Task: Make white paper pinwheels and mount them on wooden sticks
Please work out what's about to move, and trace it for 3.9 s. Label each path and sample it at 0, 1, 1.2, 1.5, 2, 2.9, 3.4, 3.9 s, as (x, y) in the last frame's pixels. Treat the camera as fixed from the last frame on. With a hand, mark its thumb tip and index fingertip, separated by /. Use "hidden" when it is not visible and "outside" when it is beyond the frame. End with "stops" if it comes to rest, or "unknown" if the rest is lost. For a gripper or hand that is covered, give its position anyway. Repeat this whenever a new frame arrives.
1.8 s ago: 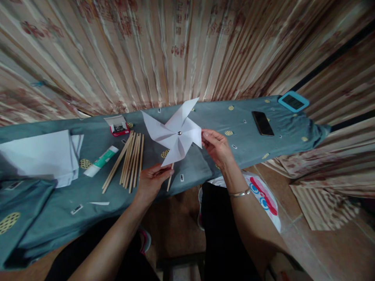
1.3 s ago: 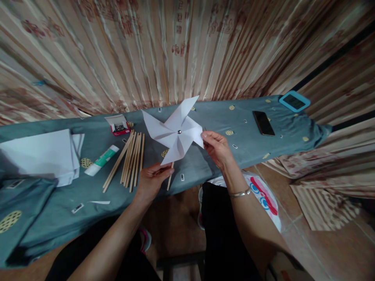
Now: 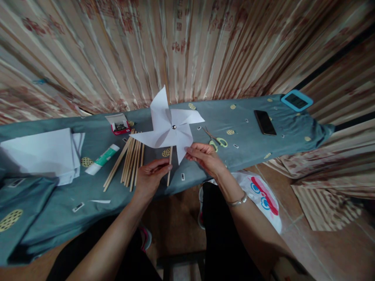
white paper pinwheel on a wooden stick: (173, 129) (177, 129) (167, 123) (158, 115) (184, 94) (233, 107) (236, 109) (236, 110)
left hand: (175, 165)/(170, 160) (178, 167)/(173, 160) (173, 161)/(168, 156) (170, 155)/(165, 150) (165, 154)/(161, 146) (168, 160)/(166, 154) (170, 164)/(167, 157) (173, 168)/(171, 161)
right hand: (186, 149)/(187, 154) (174, 158)/(176, 162) (167, 169)/(172, 169) (162, 174)/(168, 172) (185, 147)/(188, 149) (243, 132)/(245, 132) (245, 132)/(249, 132) (245, 131)/(251, 130)

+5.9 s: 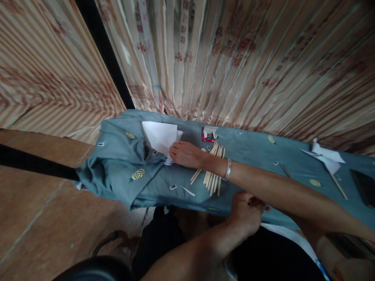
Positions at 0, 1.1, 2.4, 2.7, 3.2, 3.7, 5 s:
square sheet of white paper: (162, 137) (162, 137) (162, 137) (163, 136) (193, 127) (267, 170) (269, 181)
left hand: (268, 201)/(269, 206) (275, 204)/(267, 210) (283, 195)/(281, 205) (281, 198)/(282, 208) (265, 196)/(270, 193) (266, 188)/(253, 179) (258, 206)/(265, 193)
right hand: (173, 154)/(173, 155) (171, 155)/(172, 160) (177, 131)/(176, 129) (175, 130)/(176, 130) (214, 116)/(220, 118) (288, 172)/(287, 175) (267, 192)/(269, 178)

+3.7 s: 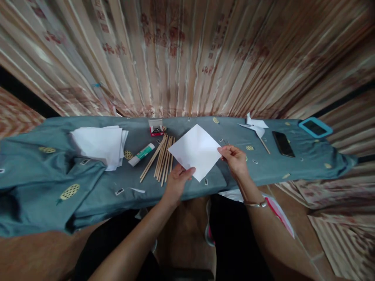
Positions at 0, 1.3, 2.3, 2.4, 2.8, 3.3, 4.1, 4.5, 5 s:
square sheet of white paper: (196, 151) (209, 160) (205, 161) (205, 161) (205, 162) (208, 164) (213, 164) stops
left hand: (197, 167)/(192, 162) (202, 184)/(207, 171) (200, 188)/(203, 174) (200, 188)/(204, 174) (197, 187)/(201, 173) stops
right hand: (218, 148)/(221, 150) (211, 169)/(213, 157) (212, 170)/(210, 163) (210, 171)/(210, 163) (208, 173)/(210, 162) (225, 181)/(224, 168) (234, 182)/(225, 178) (232, 183)/(226, 182) (222, 168)/(218, 162)

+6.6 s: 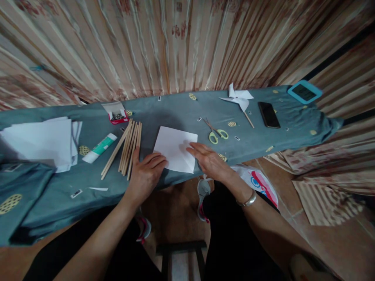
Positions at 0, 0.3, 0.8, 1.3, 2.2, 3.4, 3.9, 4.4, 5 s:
left hand: (163, 165)/(170, 164) (164, 167)/(173, 163) (167, 174)/(173, 170) (166, 167)/(171, 152) (179, 176)/(178, 157) (179, 177)/(178, 157) (179, 177)/(178, 158) (178, 176)/(178, 158) (156, 196)/(158, 175)
right hand: (201, 158)/(185, 149) (199, 170)/(186, 161) (198, 165)/(191, 163) (190, 150)/(189, 154) (184, 146)/(185, 148) (184, 145)/(184, 147) (180, 157)/(185, 140) (201, 151)/(205, 135) (201, 152)/(204, 136)

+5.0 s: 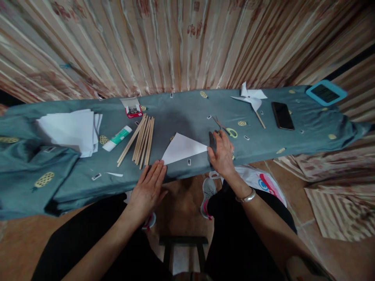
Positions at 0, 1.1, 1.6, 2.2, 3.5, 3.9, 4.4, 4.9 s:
square sheet of white paper: (181, 148) (175, 157) (181, 146) (184, 161) (175, 145) (174, 141) (178, 140) (179, 141)
left hand: (164, 186)/(167, 167) (158, 180)/(153, 159) (148, 163)/(137, 142) (179, 154)/(176, 152) (158, 133)/(169, 137) (162, 134)/(171, 136) (172, 145)/(163, 130) (176, 145)/(166, 131)
right hand: (209, 148)/(213, 133) (169, 176)/(167, 162) (192, 141)/(191, 142) (190, 146)/(191, 144) (190, 144)/(192, 128) (170, 157)/(176, 132) (187, 147)/(193, 123) (200, 143)/(205, 128)

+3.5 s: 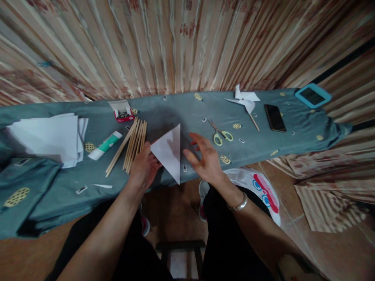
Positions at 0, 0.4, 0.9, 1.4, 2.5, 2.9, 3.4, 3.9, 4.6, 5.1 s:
square sheet of white paper: (169, 152) (168, 148) (172, 147) (174, 147) (181, 145) (172, 136) (156, 132) (152, 132) (156, 133) (157, 134)
scissors with light green handles: (219, 134) (219, 134) (219, 134) (219, 134) (216, 130) (219, 134) (204, 154) (193, 167) (190, 166) (189, 166)
left hand: (151, 139)/(162, 143) (154, 141)/(164, 142) (166, 152)/(156, 136) (170, 152)/(159, 136) (174, 156)/(173, 152) (162, 144)/(160, 140) (144, 138)/(142, 136) (141, 138)/(141, 137) (145, 139)/(144, 140) (146, 140)/(146, 138)
right hand: (185, 151)/(187, 134) (164, 165)/(170, 139) (182, 154)/(188, 129) (195, 148)/(200, 132) (217, 133)/(217, 130) (217, 137)/(214, 130) (203, 163)/(195, 151) (191, 179)/(182, 168) (189, 176)/(180, 168) (187, 177)/(179, 167)

